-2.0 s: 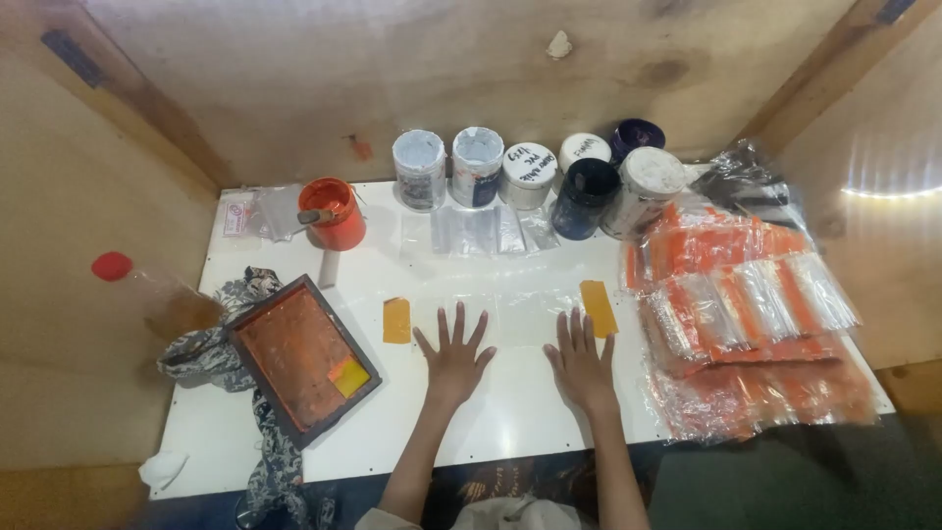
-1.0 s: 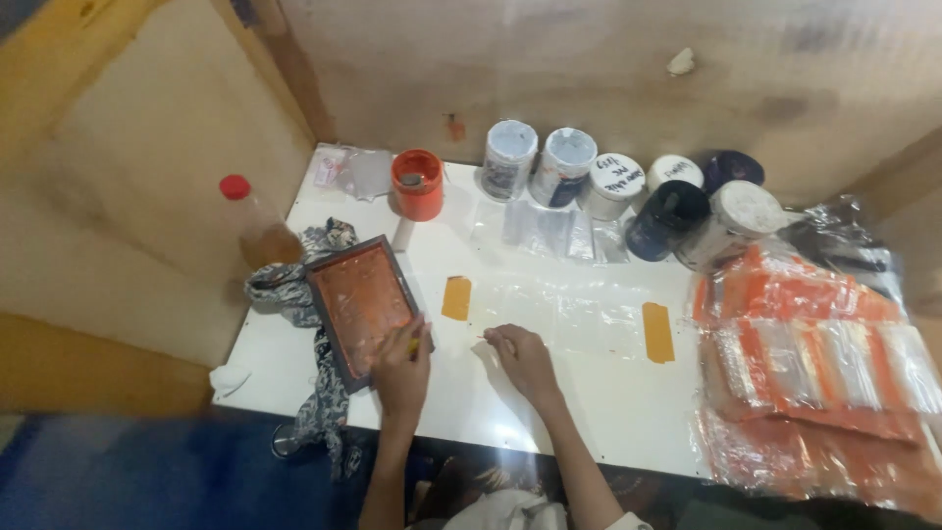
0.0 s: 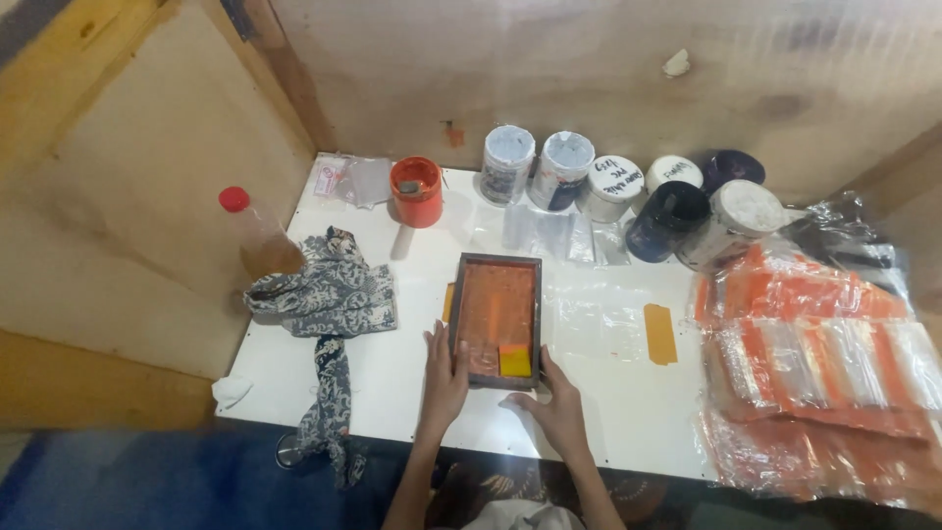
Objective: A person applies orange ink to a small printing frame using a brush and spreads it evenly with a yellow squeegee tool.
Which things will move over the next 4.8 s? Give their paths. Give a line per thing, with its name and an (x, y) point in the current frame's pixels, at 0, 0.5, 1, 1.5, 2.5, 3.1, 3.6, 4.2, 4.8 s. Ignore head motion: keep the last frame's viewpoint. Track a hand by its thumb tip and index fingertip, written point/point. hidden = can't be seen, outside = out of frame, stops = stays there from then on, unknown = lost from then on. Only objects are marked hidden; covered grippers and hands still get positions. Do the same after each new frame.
orange ink jar: (417, 193) (417, 193) (417, 193) (417, 193) (417, 193) (418, 189) (416, 207) (427, 261) (427, 260)
wooden-handled ink spatula: (411, 188) (411, 188) (411, 188) (411, 188) (411, 188) (412, 185) (420, 234) (435, 305) (456, 299)
left hand: (466, 342)/(443, 319) (453, 340)/(434, 321) (449, 340)/(433, 320) (449, 338)/(433, 320) (450, 338)/(431, 320) (452, 216)/(385, 192) (421, 215)/(388, 204) (423, 267)/(391, 239) (439, 278)/(398, 239)
right hand: (508, 395)/(540, 345) (494, 394)/(540, 332) (491, 393)/(530, 330) (494, 386)/(532, 329) (507, 370)/(535, 332) (531, 370)/(544, 334) (513, 367)/(534, 322) (441, 348)/(438, 327) (486, 357)/(481, 329)

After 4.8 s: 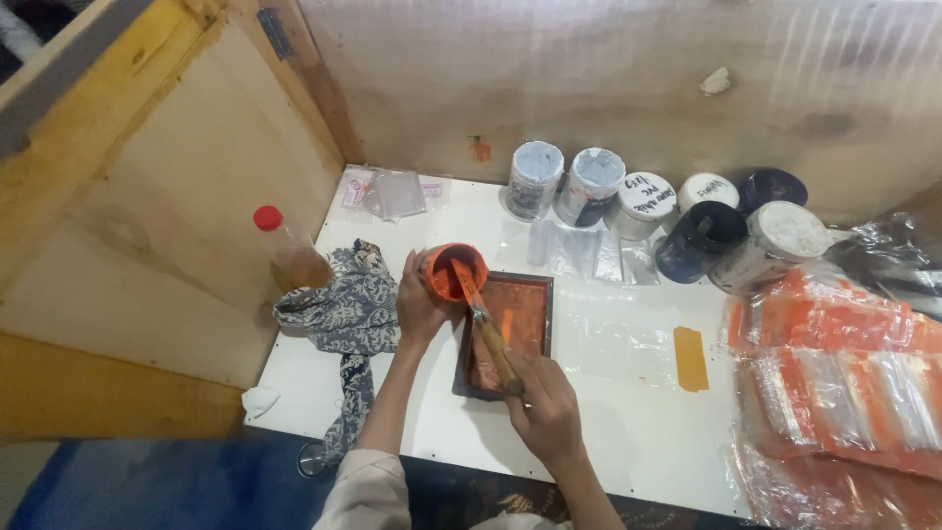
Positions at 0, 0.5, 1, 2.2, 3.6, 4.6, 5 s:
wooden-handled ink spatula: (484, 322) (518, 322) (542, 325) (574, 333) (539, 347) (535, 357) (547, 367)
right hand: (512, 379)/(507, 352) (558, 370)/(566, 350) (594, 350)/(592, 338) (641, 358)/(636, 349) (566, 414)/(555, 377) (563, 418)/(547, 383) (576, 414)/(581, 388)

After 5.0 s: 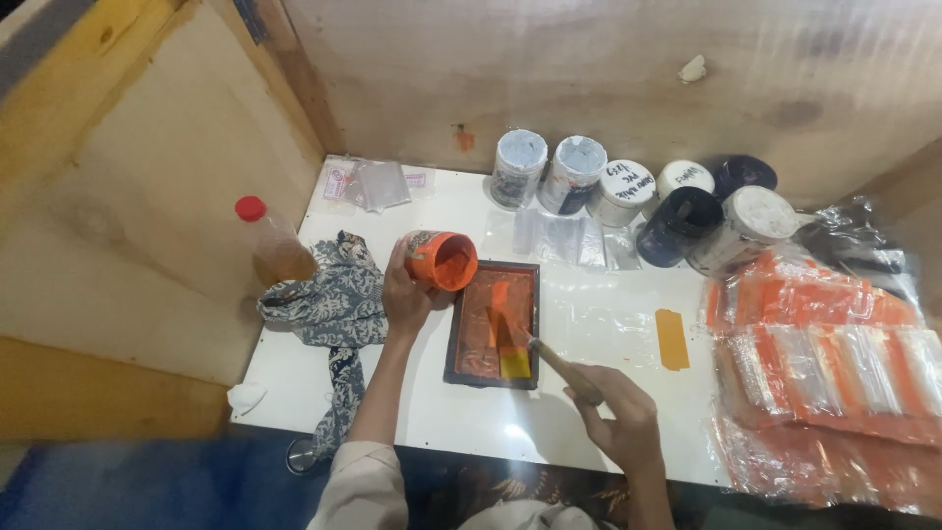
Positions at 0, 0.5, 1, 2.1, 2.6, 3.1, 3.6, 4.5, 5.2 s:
orange ink jar: (442, 261) (440, 260) (444, 262) (445, 262) (431, 261) (421, 251) (409, 234) (400, 219) (400, 219)
wooden-handled ink spatula: (542, 349) (563, 317) (572, 325) (537, 315) (478, 286) (450, 257) (428, 238) (430, 201) (430, 201)
black-and-white patterned rag: (334, 308) (334, 308) (334, 308) (334, 308) (334, 308) (334, 308) (334, 308) (323, 299) (370, 290)
left hand: (441, 277)/(405, 242) (444, 279)/(404, 244) (443, 277)/(408, 244) (449, 274)/(410, 247) (447, 276)/(399, 242) (449, 281)/(383, 243) (437, 261)/(377, 231) (423, 280)/(368, 249) (423, 277)/(442, 262)
right hand: (569, 394)/(573, 369) (619, 335)/(606, 340) (629, 345)/(623, 344) (596, 343)/(592, 332) (490, 308)/(498, 292) (496, 323)/(521, 277) (536, 333)/(537, 305) (519, 390)/(516, 369) (519, 387)/(522, 373)

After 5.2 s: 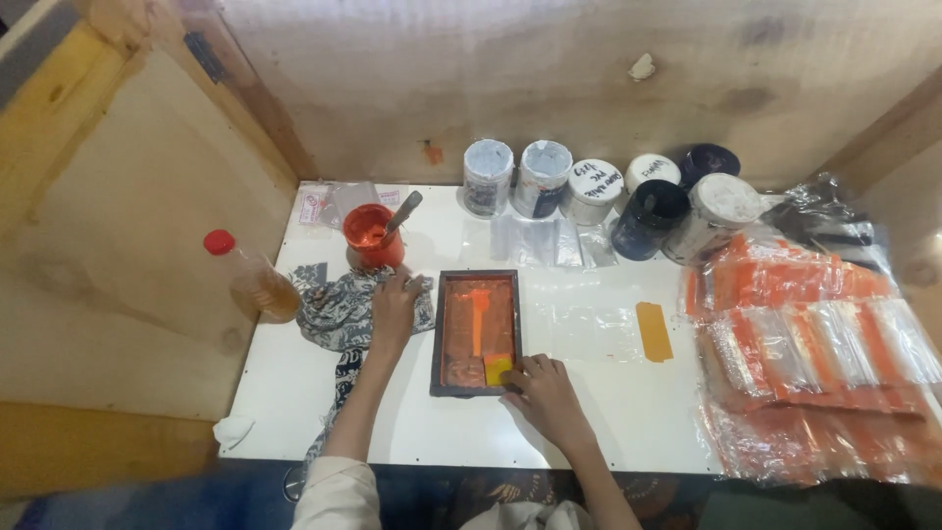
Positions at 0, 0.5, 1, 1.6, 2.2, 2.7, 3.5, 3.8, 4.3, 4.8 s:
yellow squeegee: (499, 370) (498, 369) (497, 371) (497, 371) (481, 361) (493, 374) (491, 371) (477, 360) (491, 362) (498, 374)
black-and-white patterned rag: (349, 312) (342, 320) (337, 332) stops
left hand: (404, 293)/(420, 277) (393, 319)/(401, 324) (448, 401)/(439, 326) (446, 398)/(447, 320) stops
right hand: (505, 395)/(508, 380) (500, 401)/(504, 377) (505, 396)/(503, 389) (521, 384)/(514, 378) (488, 381)/(487, 378) (498, 367)/(490, 369) (506, 369)/(499, 371) (484, 381)/(482, 384) (504, 376)/(498, 374) (508, 388)/(506, 385)

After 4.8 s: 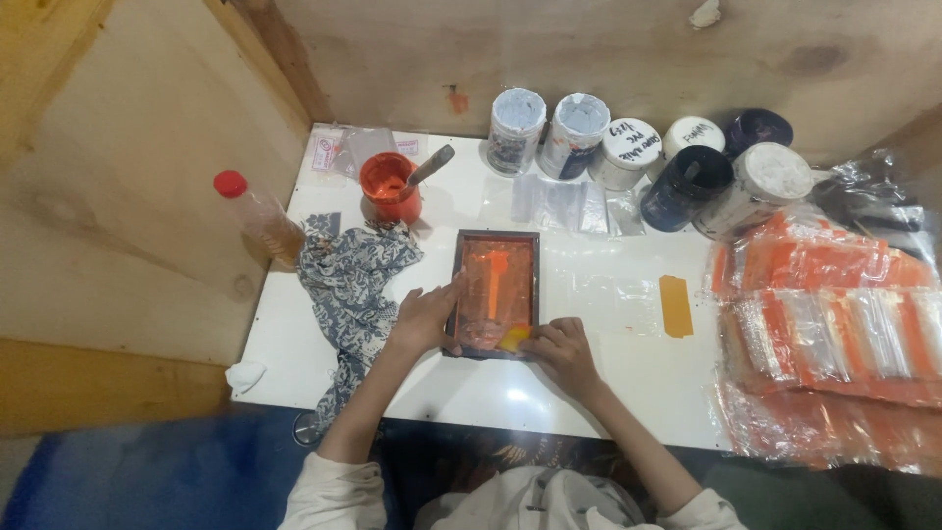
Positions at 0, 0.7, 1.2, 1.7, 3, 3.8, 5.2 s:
yellow squeegee: (514, 337) (508, 346) (507, 346) (507, 346) (505, 338) (474, 329) (489, 317)
black-and-white patterned rag: (350, 284) (350, 284) (367, 304) (362, 332) (423, 350) (415, 344) (415, 342)
left hand: (455, 355)/(460, 279) (467, 340)/(459, 266) (365, 318)/(359, 309) (414, 376)/(403, 373) (498, 343)/(501, 360) (478, 341)/(479, 339) (482, 328)/(485, 333)
right hand: (521, 352)/(520, 348) (524, 358)/(527, 343) (429, 367)/(424, 341) (413, 393)/(418, 385) (529, 369)/(525, 344) (500, 342)/(480, 317) (504, 354)/(494, 327)

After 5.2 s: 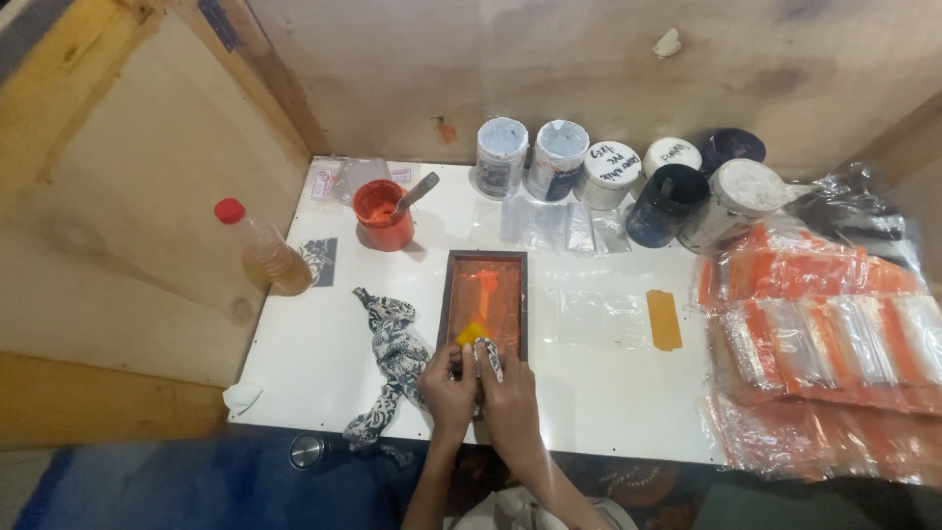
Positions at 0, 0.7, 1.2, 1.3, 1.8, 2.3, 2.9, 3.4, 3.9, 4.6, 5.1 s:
right hand: (490, 373)/(479, 345) (467, 362)/(468, 334) (488, 374)/(478, 345) (507, 384)/(488, 347) (492, 354)/(465, 331) (502, 374)/(483, 345) (487, 359)/(470, 339) (517, 362)/(499, 334) (491, 366)/(482, 335) (512, 366)/(517, 333) (486, 348)/(489, 314)

